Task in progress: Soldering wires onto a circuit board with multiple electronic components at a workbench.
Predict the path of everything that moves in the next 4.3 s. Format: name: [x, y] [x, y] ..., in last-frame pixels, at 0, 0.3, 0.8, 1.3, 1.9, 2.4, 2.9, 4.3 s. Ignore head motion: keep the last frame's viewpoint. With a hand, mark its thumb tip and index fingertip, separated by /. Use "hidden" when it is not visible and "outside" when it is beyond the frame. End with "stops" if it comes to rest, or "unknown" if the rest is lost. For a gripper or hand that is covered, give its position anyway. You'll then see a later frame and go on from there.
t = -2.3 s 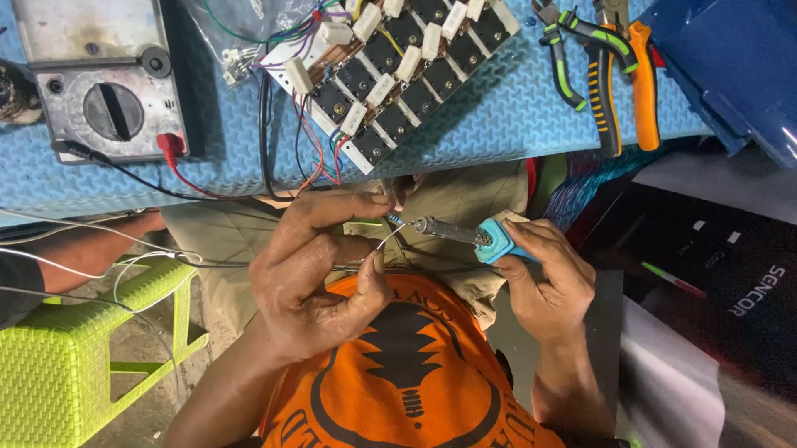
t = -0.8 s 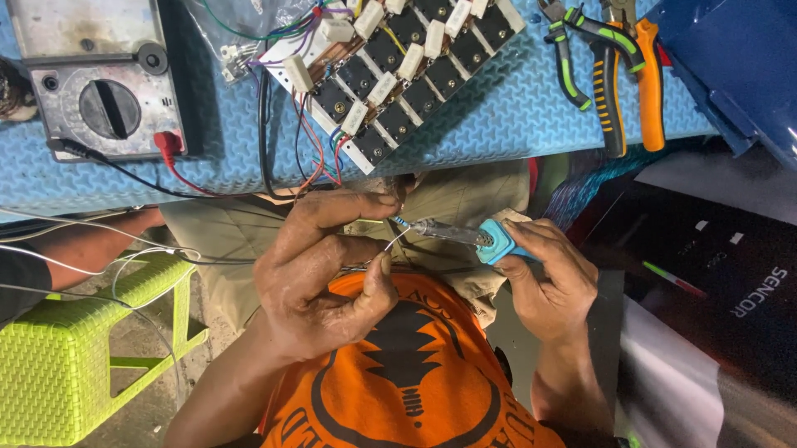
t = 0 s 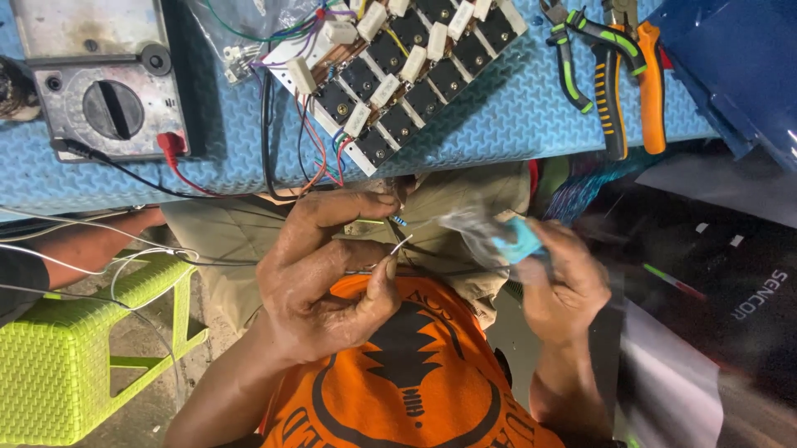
blue-handled soldering iron: [511, 240] [565, 221] [597, 213] [583, 203] [673, 204] [582, 195] [478, 163] [607, 129]
small blue resistor: [398, 220] [332, 194] hidden hidden hidden hidden hidden [337, 52]
thin silver solder wire: [395, 249] [357, 228] [297, 173] [251, 132] [239, 130] [223, 127] [223, 127] hidden
left hand: [386, 254]/[388, 262] [337, 250]/[338, 246] outside/[152, 21] outside outside [355, 235]/[376, 214] [357, 224]/[389, 197] [325, 55]/[321, 52]
right hand: [519, 254]/[538, 229] [544, 256]/[598, 219] [605, 275]/[598, 255] [591, 232]/[573, 242] [598, 287]/[657, 256] [527, 257]/[513, 209] [433, 214]/[468, 210] [602, 227]/[633, 160]

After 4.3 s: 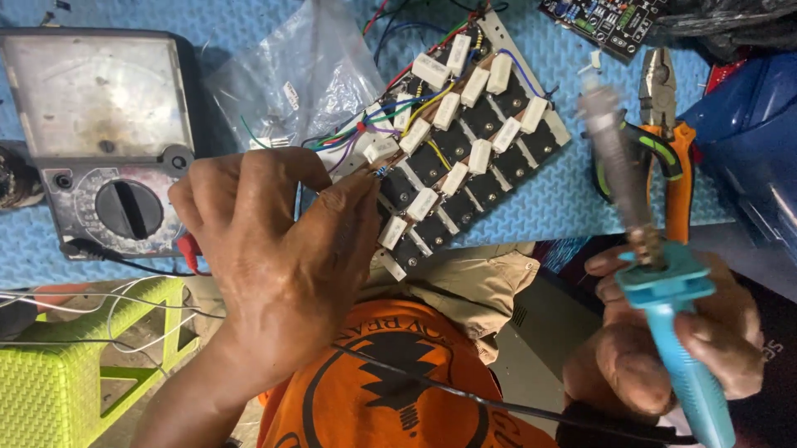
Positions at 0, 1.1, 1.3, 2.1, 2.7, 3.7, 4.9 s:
blue-handled soldering iron: [660, 279] [562, 282] [561, 282] [527, 265] [508, 266] [525, 264] [493, 273]
left hand: [366, 174]/[363, 175] [380, 161]/[364, 176] [378, 160]/[365, 173] [385, 158]/[375, 171] [382, 164]/[358, 192] [382, 159]/[360, 193] [389, 164]/[367, 180]
right hand: [650, 383]/[689, 326] [572, 340]/[600, 291] [573, 341]/[597, 294] [537, 313]/[571, 288] [513, 310]/[543, 293] [708, 358]/[689, 385] [504, 335]/[528, 301]

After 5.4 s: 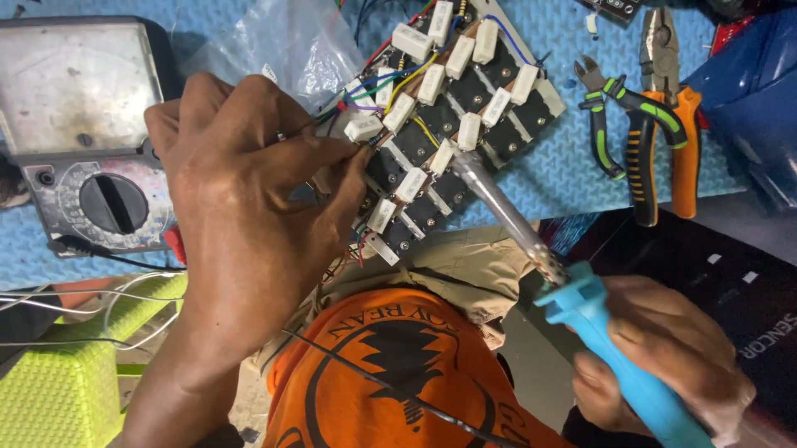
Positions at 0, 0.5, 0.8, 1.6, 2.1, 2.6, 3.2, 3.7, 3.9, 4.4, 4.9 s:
blue-handled soldering iron: [572, 295] [595, 302] [597, 299] [693, 216] [677, 229] [670, 241] [662, 250] [532, 267] [507, 253] [490, 251] [483, 251]
small blue resistor: hidden hidden hidden [352, 151] hidden hidden [380, 138] [371, 138] [366, 142] stops
left hand: [375, 143]/[362, 148] [373, 150]/[366, 148] [373, 146]/[367, 146] [354, 162]/[323, 160] [357, 157]/[354, 156] [367, 143]/[371, 150] [365, 146]/[370, 145] [369, 142]/[356, 146] [368, 148]/[351, 155] [363, 146]/[346, 163] [359, 140]/[346, 161]
right hand: [578, 359]/[615, 326] [611, 336]/[649, 330] [607, 334]/[651, 323] [679, 281]/[637, 257] [669, 290]/[633, 255] [666, 294]/[644, 264] [666, 308]/[649, 273] [569, 302]/[538, 282] [534, 313]/[552, 266] [509, 313]/[542, 276] [508, 304]/[535, 274]

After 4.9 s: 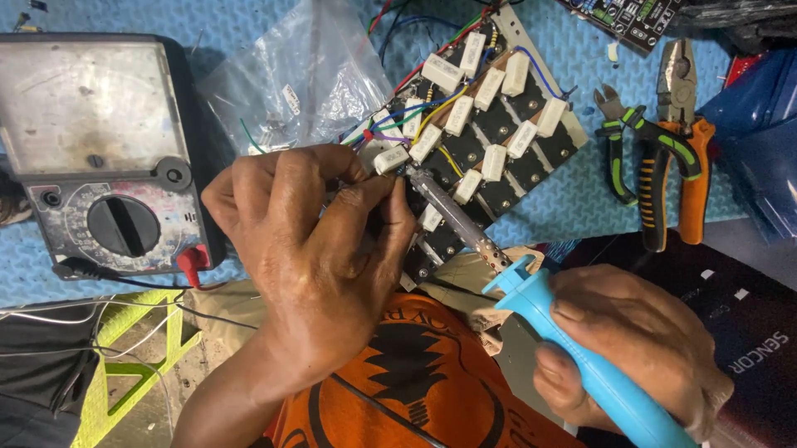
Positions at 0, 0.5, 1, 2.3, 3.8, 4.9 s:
blue-handled soldering iron: [518, 284] [512, 291] [484, 307] [495, 295] [498, 305] [488, 309]
small blue resistor: [401, 171] [405, 169] [402, 173] [383, 180] [368, 187] [367, 184]
left hand: [398, 170]/[385, 192] [403, 167]/[385, 186] [396, 165]/[381, 186] [377, 172]/[364, 193] [363, 178]/[349, 195] [356, 172]/[345, 205]
right hand: [544, 340]/[573, 311] [533, 357]/[558, 318] [488, 371]/[523, 336] [505, 362]/[545, 338] [515, 370]/[547, 345] [500, 373]/[531, 355]

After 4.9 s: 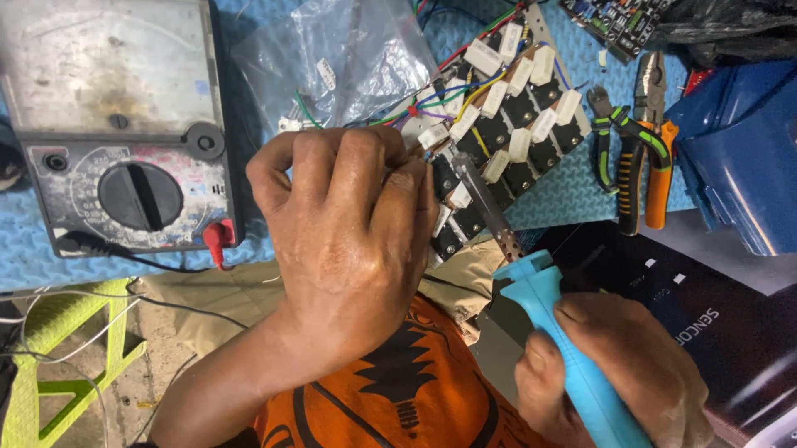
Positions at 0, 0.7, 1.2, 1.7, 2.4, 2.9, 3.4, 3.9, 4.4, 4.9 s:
blue-handled soldering iron: [527, 276] [519, 273] [589, 303] [561, 298] [539, 275] [530, 269] [532, 263] [532, 265] [529, 268] [533, 273]
small blue resistor: [428, 156] [431, 151] [456, 145] [467, 140] [467, 139] [465, 141] stops
left hand: [417, 145]/[407, 176] [424, 142]/[414, 168] [448, 138]/[443, 154] [462, 141]/[453, 154] [461, 140]/[445, 164] [462, 139]/[442, 169] stops
right hand: [541, 333]/[573, 313] [533, 334]/[568, 316] [588, 352]/[644, 339] [567, 350]/[612, 319] [558, 331]/[579, 296] [543, 331]/[570, 288] [554, 318]/[575, 292] [553, 321]/[572, 295] [549, 323]/[576, 300] [549, 331]/[581, 303]

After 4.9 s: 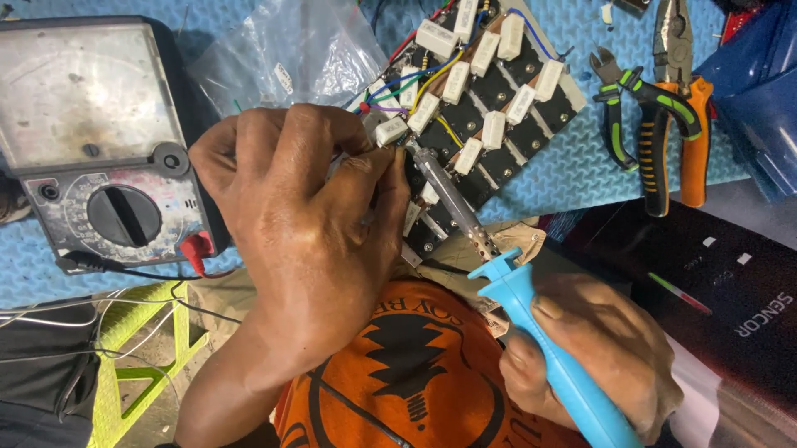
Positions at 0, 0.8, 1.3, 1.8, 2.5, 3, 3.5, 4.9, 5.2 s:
blue-handled soldering iron: [503, 275] hidden hidden [527, 308] [528, 313] [530, 317] [535, 321] [554, 330] [591, 327]
small blue resistor: [401, 142] [403, 142] [403, 128] [397, 134] [396, 140] [398, 138] [393, 139] [396, 139] [368, 165]
left hand: [399, 136]/[379, 176] [397, 151]/[390, 147] [386, 141]/[392, 153] [385, 154]/[390, 152] [390, 159]/[390, 164] [386, 157]/[387, 157] [387, 157]/[386, 156] [379, 151]/[388, 152] [362, 198]/[373, 199]

